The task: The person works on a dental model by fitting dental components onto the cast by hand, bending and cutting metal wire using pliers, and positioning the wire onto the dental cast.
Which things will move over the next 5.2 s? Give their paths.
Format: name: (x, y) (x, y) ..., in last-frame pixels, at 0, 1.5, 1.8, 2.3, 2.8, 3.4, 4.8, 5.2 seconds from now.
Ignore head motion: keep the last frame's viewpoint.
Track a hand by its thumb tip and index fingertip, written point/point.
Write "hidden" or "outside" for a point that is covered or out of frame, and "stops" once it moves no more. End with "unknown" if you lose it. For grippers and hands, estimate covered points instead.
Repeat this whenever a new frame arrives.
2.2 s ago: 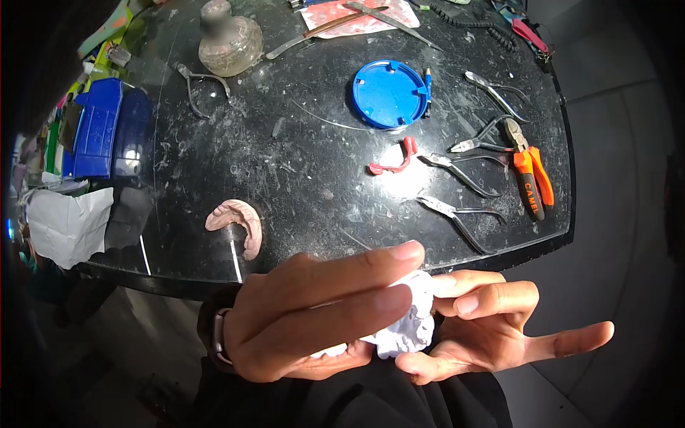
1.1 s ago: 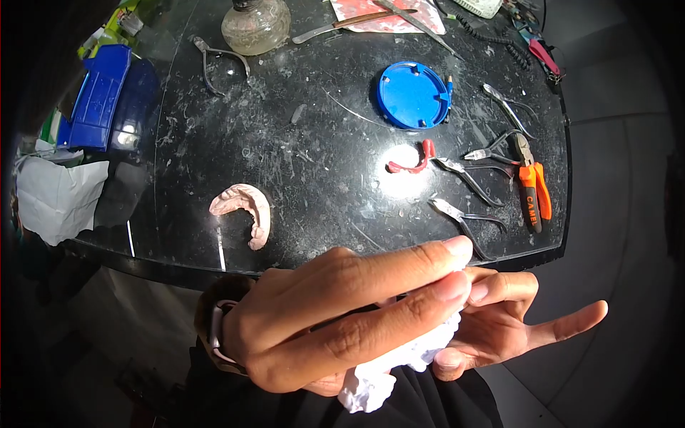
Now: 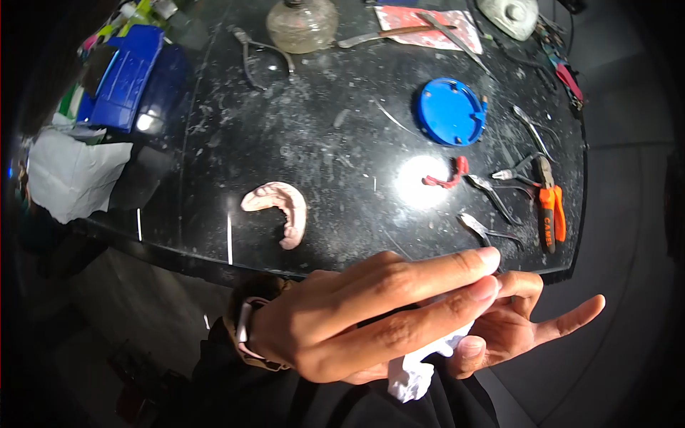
white plaster dental cast: (428, 353) (240, 279) (291, 305) (314, 319) (358, 352) (360, 361) (383, 341) (386, 295)
left hand: (440, 337)/(471, 285) (297, 312)/(226, 219) (313, 339)/(257, 246) (334, 358)/(285, 263) (355, 356)/(300, 343) (375, 338)/(356, 370) (376, 328)/(350, 350) (367, 288)/(383, 279)
right hand: (455, 348)/(596, 296) (338, 268)/(376, 212) (338, 270)/(372, 216) (355, 274)/(378, 229) (366, 374)/(405, 320) (356, 376)/(396, 363) (360, 356)/(410, 330) (387, 288)/(414, 268)

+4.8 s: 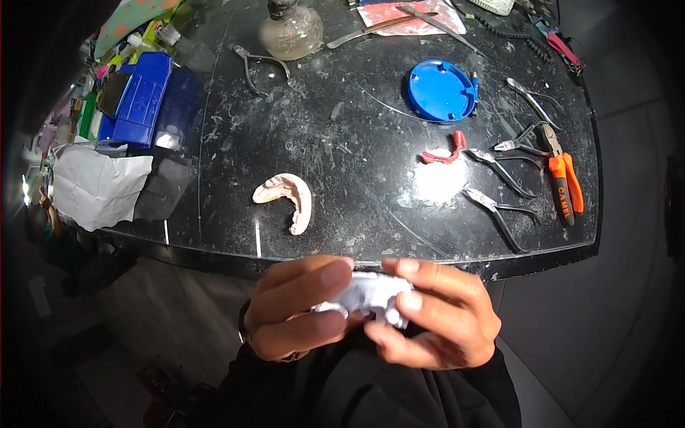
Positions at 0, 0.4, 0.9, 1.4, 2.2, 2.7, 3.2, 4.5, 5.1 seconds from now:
white plaster dental cast: (366, 296) (373, 255) (382, 244) (387, 210) stops
small bent wire clasp: hidden hidden (414, 226) (439, 240) (436, 307) (431, 347) (435, 375) hidden hidden
steel pliers with short thick jaws: (496, 164) (496, 164) (496, 164) (496, 164) (496, 164) (494, 162) (498, 330) (460, 324) (458, 320)
left hand: (374, 298)/(336, 310) (368, 262)/(371, 241) (382, 266)/(383, 212) (401, 278)/(426, 245) (433, 304)/(426, 293) (426, 321)/(429, 329) (420, 364)/(436, 349) (436, 332)/(449, 318) (435, 332)/(444, 308)
right hand: (359, 328)/(399, 289) (384, 257)/(406, 232) (400, 236)/(424, 216) (441, 245)/(461, 237) (505, 228)/(521, 225) (506, 174)/(518, 156) (479, 333)/(499, 314) (459, 346)/(458, 319) (459, 343)/(460, 313)

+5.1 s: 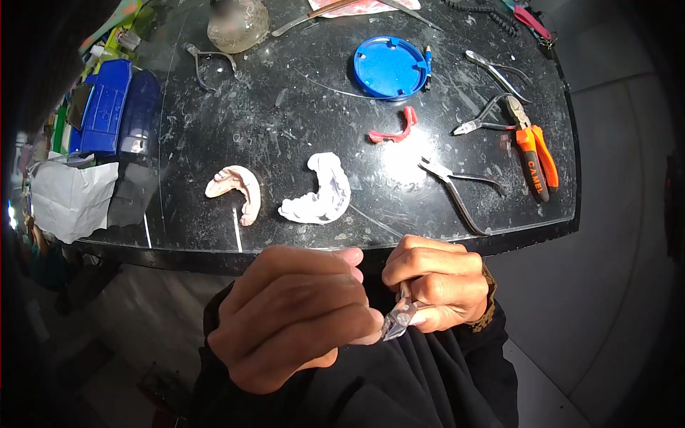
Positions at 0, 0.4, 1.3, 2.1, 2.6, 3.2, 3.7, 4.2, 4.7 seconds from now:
small bent wire clasp: hidden (381, 335) (343, 313) (358, 283) (358, 286) (355, 301) (369, 294) (362, 268) (344, 260)
steel pliers with short thick jaws: (404, 309) (417, 301) (477, 147) stops
steel pliers with pointed jaws: (446, 177) (446, 177) (455, 186) (402, 303) (400, 302) (397, 311) (405, 304) (405, 286) (435, 181)
left hand: (366, 324)/(374, 298) (361, 304)/(354, 317) (337, 299)/(329, 291) (357, 290)/(328, 282) (364, 303)/(327, 280) (365, 293)/(340, 289) (381, 297)/(350, 287) (362, 281)/(339, 263) (332, 267)/(322, 255)
right hand: (406, 335)/(414, 301) (411, 325)/(407, 296) (456, 202)/(470, 195) (386, 322)/(392, 311) (382, 319)/(400, 315) (385, 327)/(403, 331) (394, 322)/(411, 326) (403, 303)/(412, 301) (382, 277)/(401, 239)

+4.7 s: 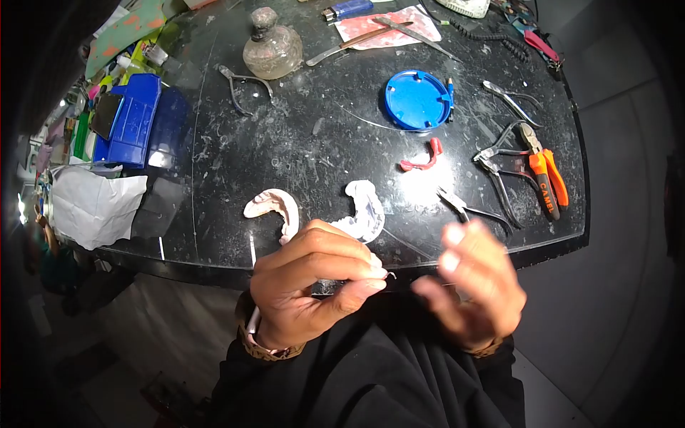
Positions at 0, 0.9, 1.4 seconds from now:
white plaster dental cast: (365, 215) (370, 214) (374, 245)
small bent wire clasp: (391, 275) (396, 218) hidden
left hand: (380, 281)/(372, 271) (374, 240)/(359, 177) (400, 261)/(371, 225)
right hand: (417, 291)/(438, 257) (393, 236)/(457, 170) (392, 252)/(489, 201)

